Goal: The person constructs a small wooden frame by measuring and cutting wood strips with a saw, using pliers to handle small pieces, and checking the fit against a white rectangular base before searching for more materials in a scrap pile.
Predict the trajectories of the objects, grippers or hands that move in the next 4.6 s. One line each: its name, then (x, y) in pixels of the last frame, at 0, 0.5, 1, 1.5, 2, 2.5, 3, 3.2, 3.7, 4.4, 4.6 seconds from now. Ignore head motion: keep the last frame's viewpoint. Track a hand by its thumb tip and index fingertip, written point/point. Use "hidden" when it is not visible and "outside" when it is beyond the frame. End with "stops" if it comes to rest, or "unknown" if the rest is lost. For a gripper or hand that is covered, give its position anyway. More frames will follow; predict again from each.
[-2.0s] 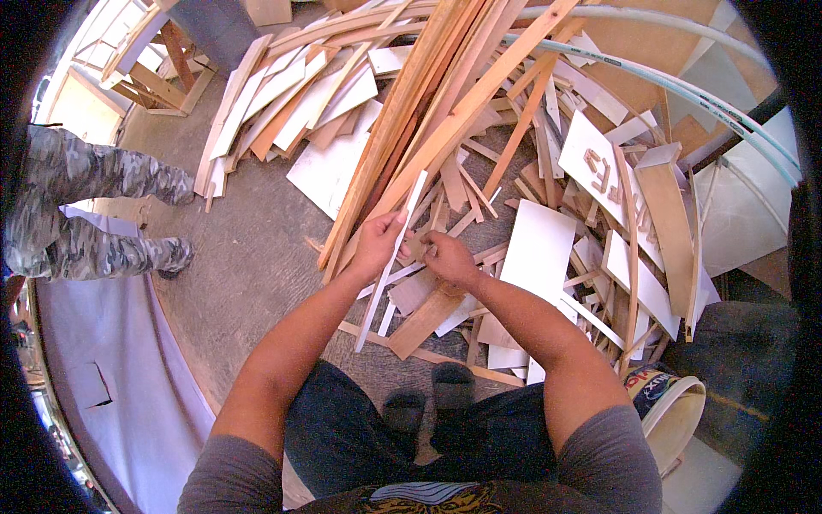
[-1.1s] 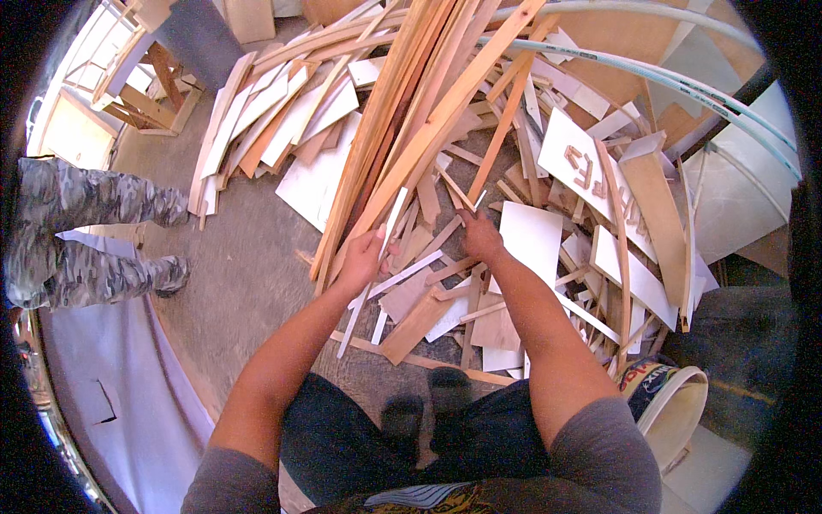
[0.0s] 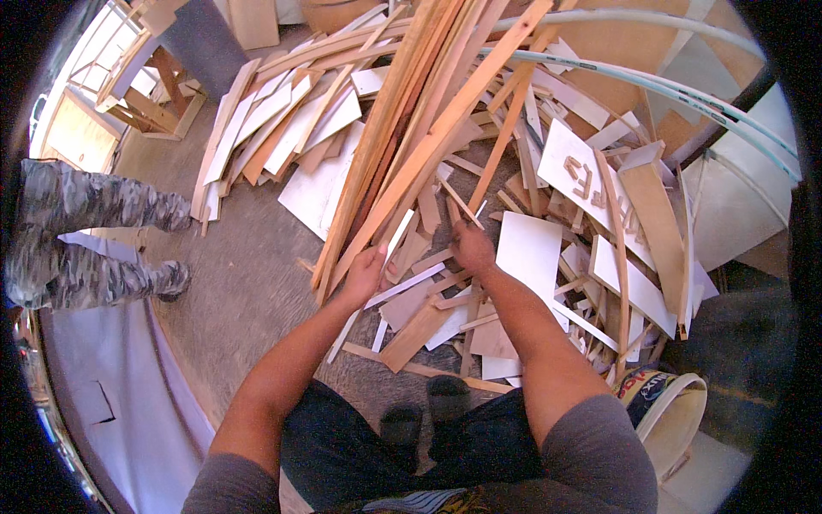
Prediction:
white-edged wood strip bundle: (370, 285) (373, 270) (378, 285) (373, 289) (371, 291) (371, 292) (376, 293) (373, 288) (383, 269) (378, 277) (382, 280)
white rectangular board: (528, 257) (528, 257) (527, 262) (511, 261) (486, 267) (486, 267) (486, 267) (486, 267) (486, 267) (444, 275) (435, 280)
short white-faced wood strip: (455, 213) (462, 221) (426, 277) (420, 288) (415, 289) (416, 291) (419, 291) (416, 289) (415, 285) hidden hidden
long wood strip with one white face: hidden hidden hidden (549, 258) (549, 258) (525, 226) (513, 204) (507, 216) (430, 238) (401, 276) (403, 281)
left hand: (383, 245)/(392, 261) (403, 239)/(398, 237) (402, 261)/(401, 258) (399, 267)/(398, 266) (396, 269)/(394, 269) (400, 271)/(396, 274) (403, 273)/(399, 272) (399, 269)/(395, 265) (409, 247)/(407, 246) (411, 257)/(405, 260) (416, 261)/(409, 262)
right hand: (456, 247)/(455, 228) (490, 224)/(485, 226) (519, 259)/(544, 250) (533, 260)/(541, 267) (534, 265)/(546, 258) (541, 257)/(546, 253) (518, 227)/(516, 230) (514, 219)/(502, 229) (443, 262)/(438, 281) (483, 256)/(495, 268) (500, 258)/(514, 252)

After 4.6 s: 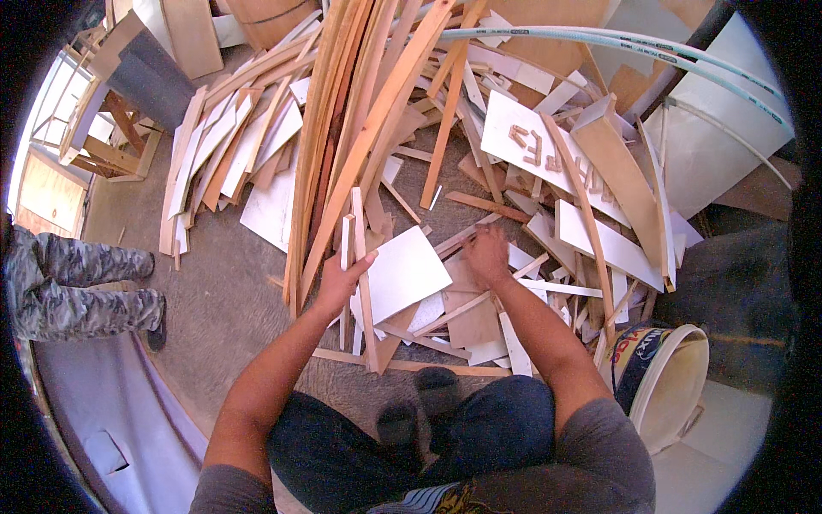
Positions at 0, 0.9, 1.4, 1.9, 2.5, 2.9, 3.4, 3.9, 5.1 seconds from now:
white-edged wood strip bundle: (345, 283) (413, 305) (414, 304) (416, 315) (413, 321) (427, 324) (418, 310) (387, 302) (398, 287)
long wood strip with one white face: (363, 280) (439, 299) (430, 307) (428, 319) (427, 323) (443, 323) (429, 309) (399, 299) (405, 282)
thin pale wood strip: hidden (569, 339) (569, 339) (570, 329) (546, 342) (525, 350) (472, 334) (443, 214) (448, 200)
flat tan wood slat: hidden hidden hidden hidden hidden hidden hidden (460, 274) (496, 283)
left hand: (375, 257)/(370, 260) (425, 316)/(410, 309) (436, 298)/(432, 292) (435, 309)/(435, 305) (440, 315)/(435, 315) (455, 315)/(444, 316) (442, 296)/(434, 300) (412, 276)/(406, 281) (426, 280)/(410, 279)
right hand: (466, 240)/(480, 232) (465, 335)/(474, 306) (471, 303)/(483, 301) (572, 321)/(571, 327) (529, 367)/(528, 371) (500, 367)/(499, 372) (444, 364)/(442, 365) (464, 284)/(480, 257) (554, 293)/(555, 303)

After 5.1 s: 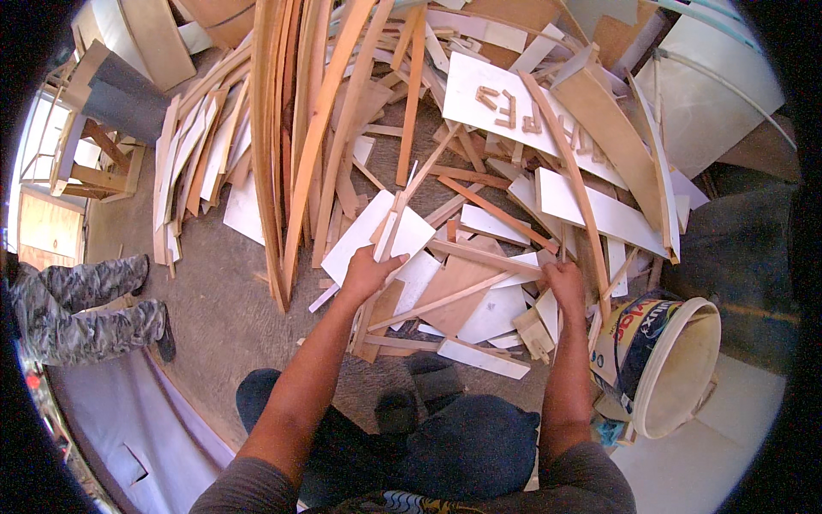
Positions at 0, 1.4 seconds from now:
white-edged wood strip bundle: (378, 272) (342, 257)
long wood strip with one white face: (381, 267) (357, 266)
flat tan wood slat: (485, 258) (453, 248)
left hand: (405, 262)/(390, 262) (370, 235)/(362, 238)
right hand: (548, 266)/(551, 276) (539, 245)/(518, 242)

